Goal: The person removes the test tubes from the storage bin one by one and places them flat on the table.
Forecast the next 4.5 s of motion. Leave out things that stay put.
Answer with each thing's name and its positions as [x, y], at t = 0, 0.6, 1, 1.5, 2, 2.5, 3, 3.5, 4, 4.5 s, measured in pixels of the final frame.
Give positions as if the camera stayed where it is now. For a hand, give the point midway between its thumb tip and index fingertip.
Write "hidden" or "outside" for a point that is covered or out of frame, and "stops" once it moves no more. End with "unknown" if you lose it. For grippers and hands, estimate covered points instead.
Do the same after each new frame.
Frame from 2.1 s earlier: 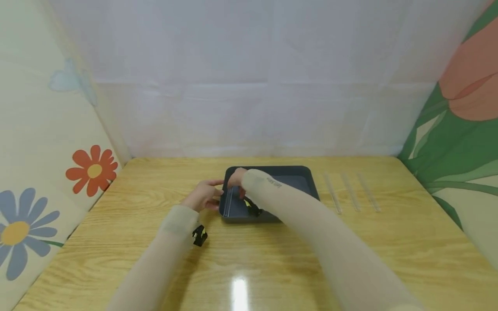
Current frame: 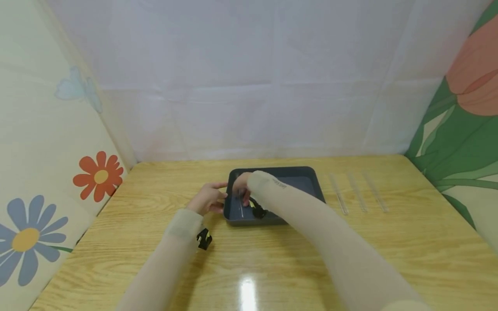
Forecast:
clear test tube: [240, 199] [250, 186] [258, 185] [269, 184] [280, 183] [289, 182] [299, 183] [308, 183] [315, 184] [325, 184]
right hand: [227, 195] [236, 178] [244, 172] [255, 169] [266, 168] [276, 167] [285, 168] [294, 169] [301, 170] [310, 168]

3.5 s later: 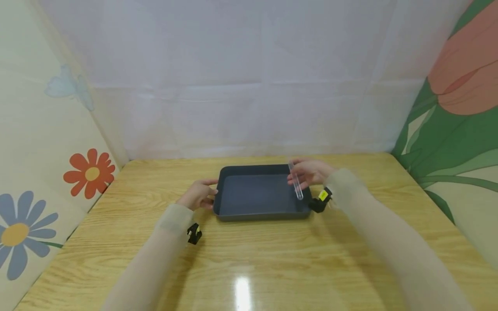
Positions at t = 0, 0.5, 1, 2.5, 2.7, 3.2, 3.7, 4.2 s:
clear test tube: [296, 181] [303, 181] [312, 181] [337, 182] [339, 182] [347, 183] [355, 183] [363, 184]
right hand: [282, 167] [289, 167] [298, 166] [322, 168] [325, 168] [332, 168] [340, 168] [348, 168]

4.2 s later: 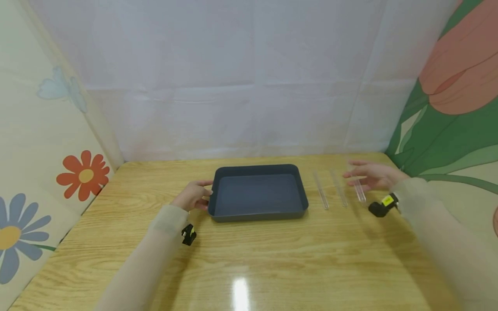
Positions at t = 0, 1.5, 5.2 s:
clear test tube: [356, 183] [374, 182] [375, 188]
right hand: [342, 168] [360, 168] [364, 183]

